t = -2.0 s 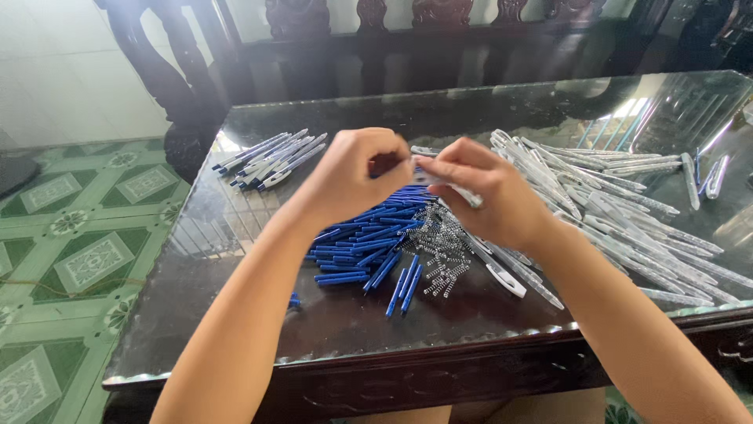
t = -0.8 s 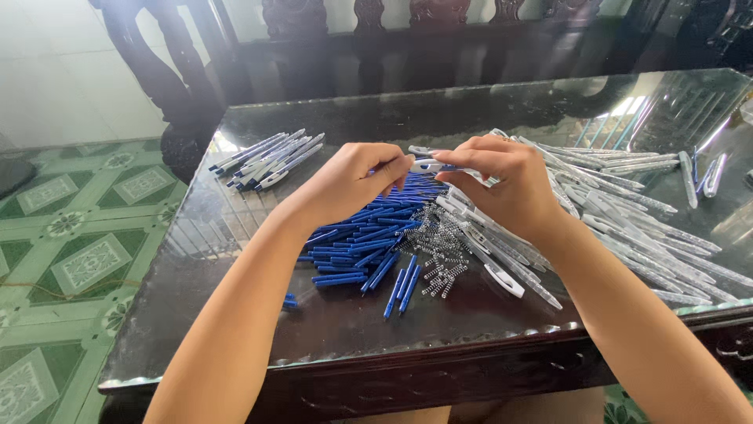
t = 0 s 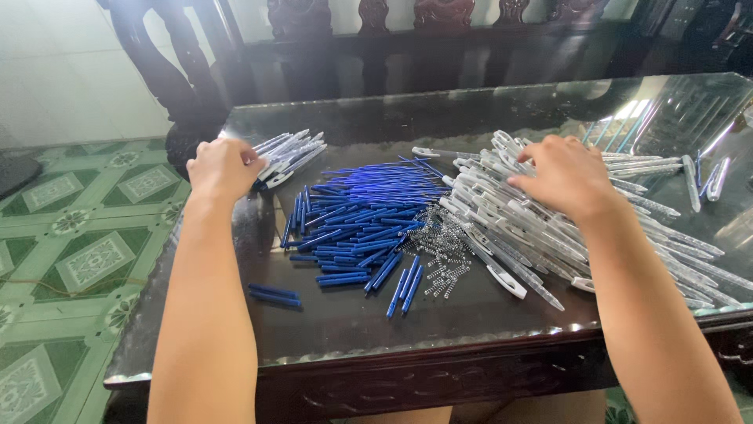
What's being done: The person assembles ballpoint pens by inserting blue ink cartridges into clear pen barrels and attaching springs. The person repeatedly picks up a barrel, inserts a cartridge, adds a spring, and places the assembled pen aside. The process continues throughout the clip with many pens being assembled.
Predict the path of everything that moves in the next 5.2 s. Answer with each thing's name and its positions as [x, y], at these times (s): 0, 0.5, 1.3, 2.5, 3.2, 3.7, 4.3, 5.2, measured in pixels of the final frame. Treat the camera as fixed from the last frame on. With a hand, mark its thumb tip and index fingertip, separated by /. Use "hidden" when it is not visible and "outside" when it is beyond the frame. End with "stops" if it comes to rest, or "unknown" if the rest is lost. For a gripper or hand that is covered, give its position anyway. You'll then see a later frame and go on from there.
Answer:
clear pen barrel with white clip: hidden hidden [478, 173] [468, 167] [458, 156] [489, 132] [475, 167] [500, 139]
small metal spring: hidden hidden [440, 183] [442, 158] hidden hidden hidden hidden
left hand: [258, 164]/[255, 159] [406, 198]/[412, 193] [437, 186]/[442, 182] [433, 155]/[437, 148] [432, 163]/[426, 147] [376, 188]/[373, 189] [411, 215]/[403, 186] [389, 176]/[388, 172]
right hand: [512, 178]/[520, 165] [528, 165]/[528, 164] [476, 161]/[509, 199] [462, 166]/[483, 203] [465, 159]/[466, 201] [493, 129]/[485, 162] [466, 175]/[462, 178] [485, 144]/[484, 156]

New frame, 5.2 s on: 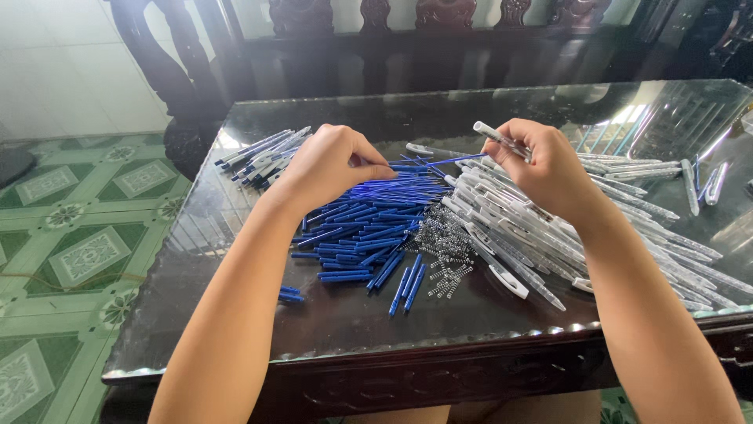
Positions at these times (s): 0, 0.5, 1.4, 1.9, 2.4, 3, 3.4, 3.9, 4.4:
clear pen barrel with white clip: [504, 140] [507, 138] [491, 156] [503, 146] [483, 165] [463, 164] [467, 162] [464, 168] [465, 172]
left hand: [393, 175]/[392, 171] [389, 172]/[389, 167] [420, 176]/[431, 178] [397, 154]/[407, 168] [403, 170]/[409, 179] [412, 141]/[409, 156] [409, 162]/[413, 162] [423, 162]/[418, 181] [423, 157]/[423, 194]
right hand: [489, 145]/[487, 157] [491, 138]/[491, 149] [467, 165]/[464, 154] [486, 147]/[481, 140] [461, 177]/[458, 156] [444, 166]/[445, 158] [451, 166]/[454, 158] [445, 169]/[448, 161] [447, 172]/[448, 164]

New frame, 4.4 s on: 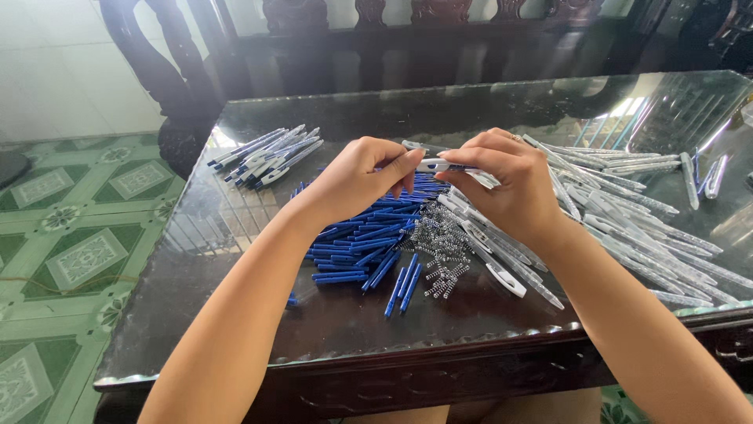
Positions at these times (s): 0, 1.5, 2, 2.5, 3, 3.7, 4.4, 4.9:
clear pen barrel with white clip: [459, 170] [284, 95] [265, 141] hidden hidden hidden hidden hidden
clear pen barrel with white clip: hidden hidden hidden hidden [518, 126] [480, 173] [473, 159] [470, 161]
small metal spring: hidden hidden hidden hidden hidden [435, 173] [429, 157] [430, 162]
left hand: [416, 154]/[417, 192] [255, 108]/[256, 117] [254, 145]/[246, 161] [294, 138]/[280, 129] [419, 229]/[418, 227] [430, 176]/[434, 165] [424, 162]/[429, 150] [428, 165]/[431, 154]
right hand: [441, 169]/[442, 162] [499, 155]/[515, 114] [512, 174]/[533, 154] [523, 167]/[527, 164] [549, 106]/[563, 153] [497, 150]/[528, 185] [489, 131]/[521, 185] [487, 131]/[519, 186]

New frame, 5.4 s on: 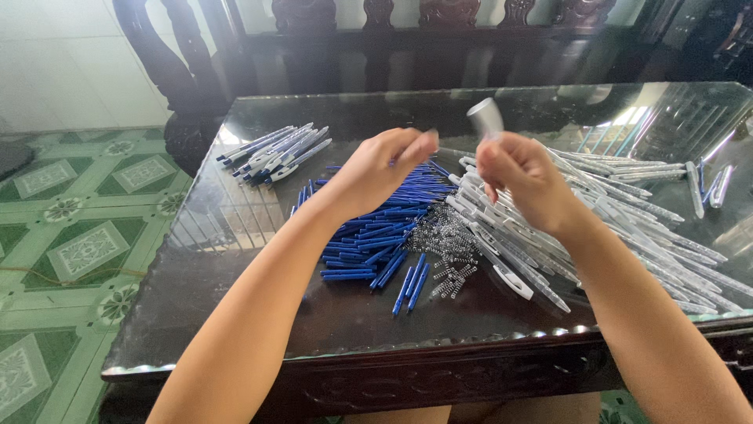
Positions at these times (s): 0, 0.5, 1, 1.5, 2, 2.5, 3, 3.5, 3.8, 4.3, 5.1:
clear pen barrel with white clip: [488, 124] [501, 132] [484, 151] [477, 162] [479, 155] [482, 155] [507, 130] [503, 136] [502, 141] [464, 182] [467, 165]
thin blue ink cartridge: hidden hidden hidden hidden hidden [431, 172] [448, 135] [438, 138] [434, 142] hidden hidden
left hand: [431, 142]/[434, 154] [386, 180]/[379, 182] [356, 193]/[351, 180] [359, 193]/[364, 189] [375, 193]/[377, 186] [407, 187]/[427, 169] [401, 162]/[410, 152] [392, 165]/[400, 152] [390, 168]/[398, 155] [444, 166]/[434, 179] [411, 169]/[416, 174]
right hand: [484, 146]/[483, 176] [476, 153]/[484, 173] [475, 163]/[478, 169] [469, 167]/[470, 172] [470, 161]/[474, 170] [471, 161]/[469, 169] [501, 133]/[498, 154] [502, 138]/[488, 147] [498, 140]/[484, 151] [451, 187]/[441, 182] [461, 171]/[461, 165]

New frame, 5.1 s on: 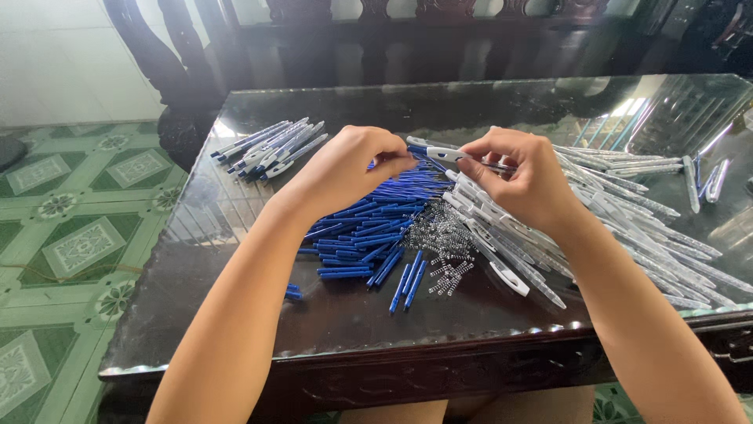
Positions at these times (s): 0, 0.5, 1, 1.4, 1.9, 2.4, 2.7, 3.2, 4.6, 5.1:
clear pen barrel with white clip: [465, 159] [459, 172] [454, 172] [267, 135] hidden hidden hidden hidden hidden hidden
clear pen barrel with white clip: hidden hidden hidden hidden hidden [498, 140] [480, 158] [469, 177] [488, 135] [487, 137]
blue pen plunger: [416, 150] [413, 168] hidden hidden hidden hidden hidden hidden hidden hidden
left hand: [408, 164]/[413, 168] [413, 171]/[412, 175] [425, 189]/[418, 185] [255, 143]/[249, 141] [391, 187]/[399, 182] [440, 227]/[437, 219] [441, 218]/[437, 216] [450, 187]/[451, 171] [396, 160]/[395, 157] [379, 180]/[376, 176]
right hand: [459, 165]/[458, 159] [451, 179]/[448, 168] [448, 181]/[440, 167] [510, 170]/[523, 150] [516, 179]/[516, 172] [513, 148]/[504, 143] [487, 156]/[481, 160] [469, 175]/[464, 180] [496, 122]/[478, 156] [489, 131]/[490, 168]

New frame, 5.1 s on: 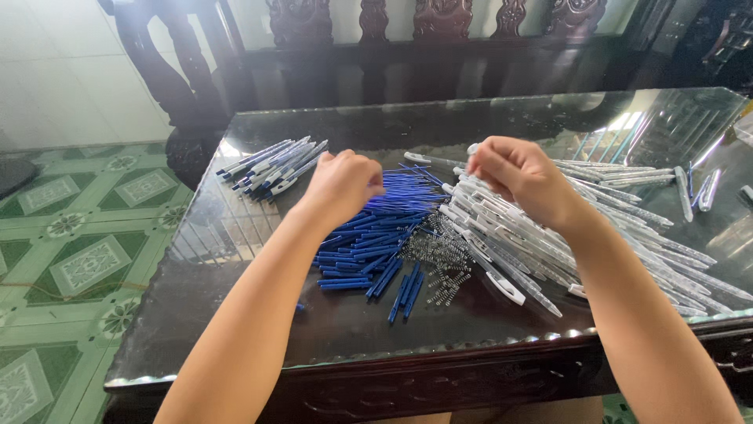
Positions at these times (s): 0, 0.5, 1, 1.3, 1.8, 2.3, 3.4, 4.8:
clear pen barrel with white clip: [476, 152] [459, 182] [459, 186] [466, 177] [469, 188] [470, 188] [456, 193] [464, 189]
left hand: [377, 194]/[374, 191] [404, 180]/[404, 185] [434, 186]/[420, 175] [367, 178]/[357, 176] [362, 202]/[360, 198] [374, 195]/[376, 194] [426, 200]/[420, 192] [433, 168]/[423, 226]
right hand: [479, 146]/[481, 181] [459, 186]/[440, 180] [441, 191]/[416, 177] [460, 187]/[433, 174] [456, 198]/[429, 191] [455, 194]/[427, 189] [436, 201]/[424, 189] [443, 188]/[435, 177]

